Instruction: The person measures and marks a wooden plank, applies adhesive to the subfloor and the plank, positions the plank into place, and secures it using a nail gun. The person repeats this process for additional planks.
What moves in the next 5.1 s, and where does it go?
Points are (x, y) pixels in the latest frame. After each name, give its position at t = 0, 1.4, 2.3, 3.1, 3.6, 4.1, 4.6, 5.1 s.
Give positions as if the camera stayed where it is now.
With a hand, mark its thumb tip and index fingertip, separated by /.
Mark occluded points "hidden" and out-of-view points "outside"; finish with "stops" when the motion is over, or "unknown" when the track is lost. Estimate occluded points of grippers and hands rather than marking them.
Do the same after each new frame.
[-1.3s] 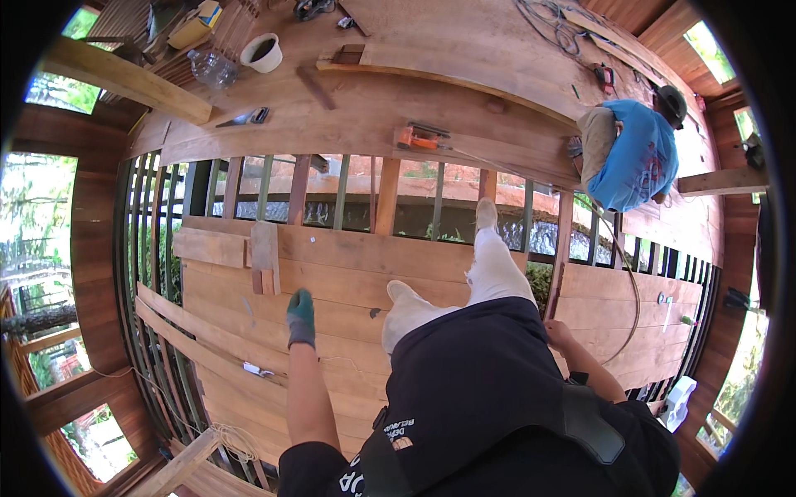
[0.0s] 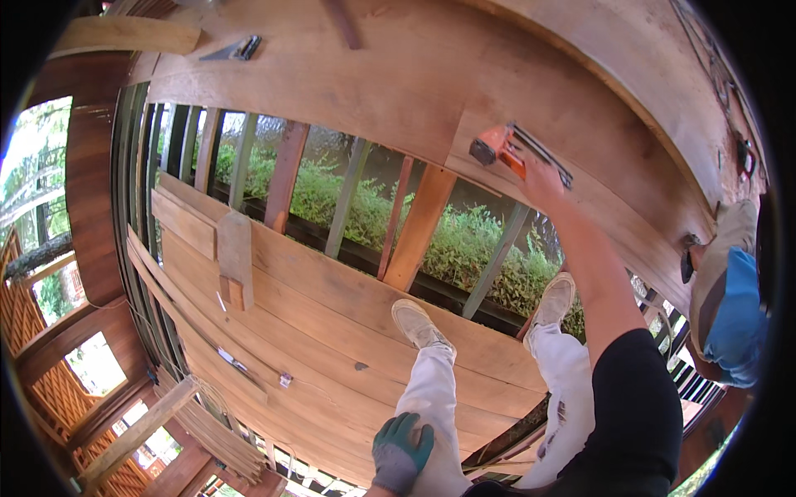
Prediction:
orange pneumatic nail gun: (512, 152) outside outside hidden hidden (719, 398) (711, 389) (711, 386)
left hand: (429, 429)/(418, 419) (517, 484)/(512, 466) (628, 492)/(625, 481) (650, 450)/(643, 445) (670, 406)/(664, 406) (671, 354)/(661, 353) (669, 342)/(662, 331) (668, 344)/(662, 335)
right hand: (521, 179)/(527, 163) outside outside (654, 493)/(656, 491) (691, 455)/(691, 454) (692, 409)/(691, 409) (683, 394)/(681, 395) (683, 391)/(682, 392)

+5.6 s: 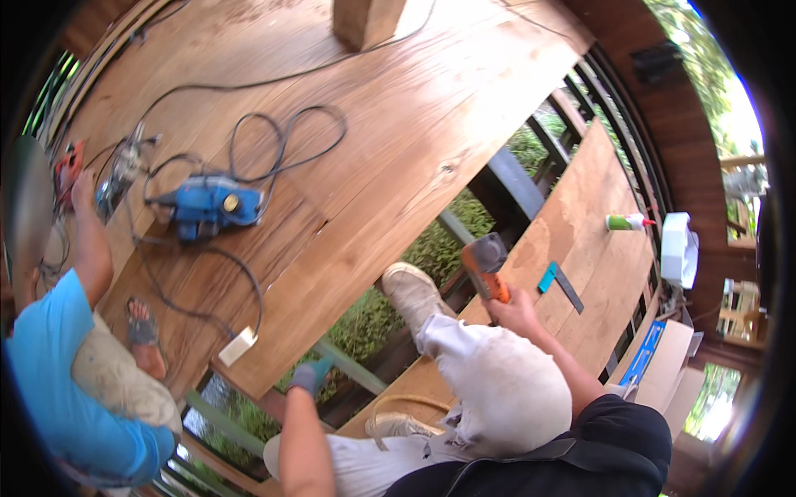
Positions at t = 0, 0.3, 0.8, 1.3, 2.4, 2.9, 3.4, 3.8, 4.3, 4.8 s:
orange pneumatic nail gun: (486, 267) (473, 270) (475, 261) (462, 235) (231, 335) (205, 357) (208, 377) (209, 381) (208, 385) (209, 388)
white power strip: (238, 347) (238, 347) (236, 331) (207, 294) stops
left hand: (333, 360)/(324, 373) (247, 354)/(226, 329) (243, 338)/(219, 312) (222, 313)/(218, 324) (307, 312)/(317, 320) (309, 299)/(325, 314) (308, 289)/(327, 306) stops
right hand: (485, 302)/(490, 296) (471, 307)/(477, 305) (477, 295)/(480, 293) (470, 265)/(468, 256) (249, 348)/(239, 327) (221, 363)/(209, 346) (217, 377)/(206, 366) (218, 384)/(208, 368) (219, 387)/(209, 371) (218, 388)/(206, 374)

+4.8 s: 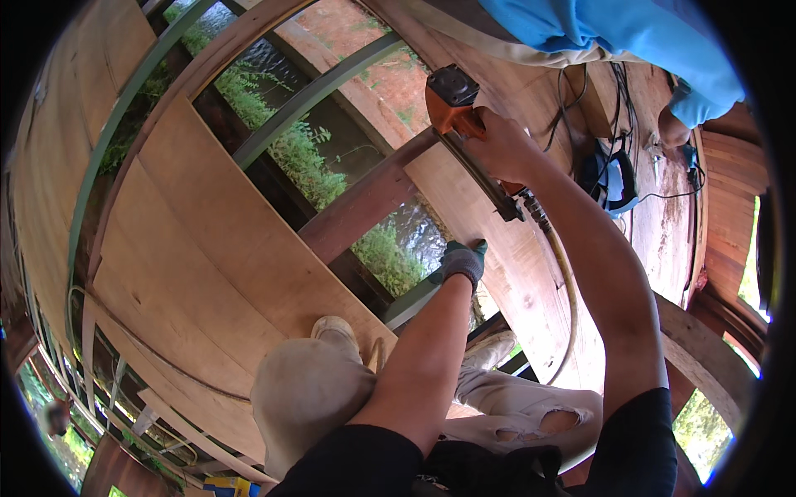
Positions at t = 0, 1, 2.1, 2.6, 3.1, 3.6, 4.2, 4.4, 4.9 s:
orange pneumatic nail gun: (459, 116) (526, 170) (457, 129) (457, 127) (493, 130) (524, 185) (515, 155) stops
right hand: (471, 141)/(477, 121) (527, 194)/(531, 176) (471, 158)/(475, 140) (471, 157)/(474, 134) (494, 153)/(500, 132) (519, 208)/(523, 197) (509, 174)/(511, 167) (511, 172)/(515, 169) (509, 176)/(516, 175)

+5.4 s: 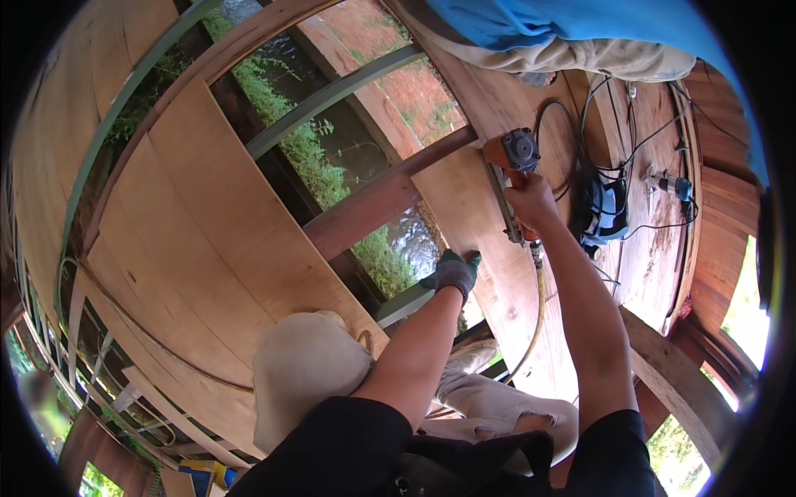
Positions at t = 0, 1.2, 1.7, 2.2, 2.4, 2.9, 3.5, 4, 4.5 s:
orange pneumatic nail gun: (515, 168) (503, 195) (460, 194) (470, 199) (466, 197) (470, 163) (456, 154) (477, 196) (473, 200)
right hand: (506, 189)/(512, 183) (498, 222)/(502, 210) (464, 223)/(471, 214) (473, 224)/(481, 221) (470, 222)/(478, 217) (467, 199)/(478, 202) (453, 191)/(467, 188) (474, 223)/(482, 213) (469, 227)/(477, 219)

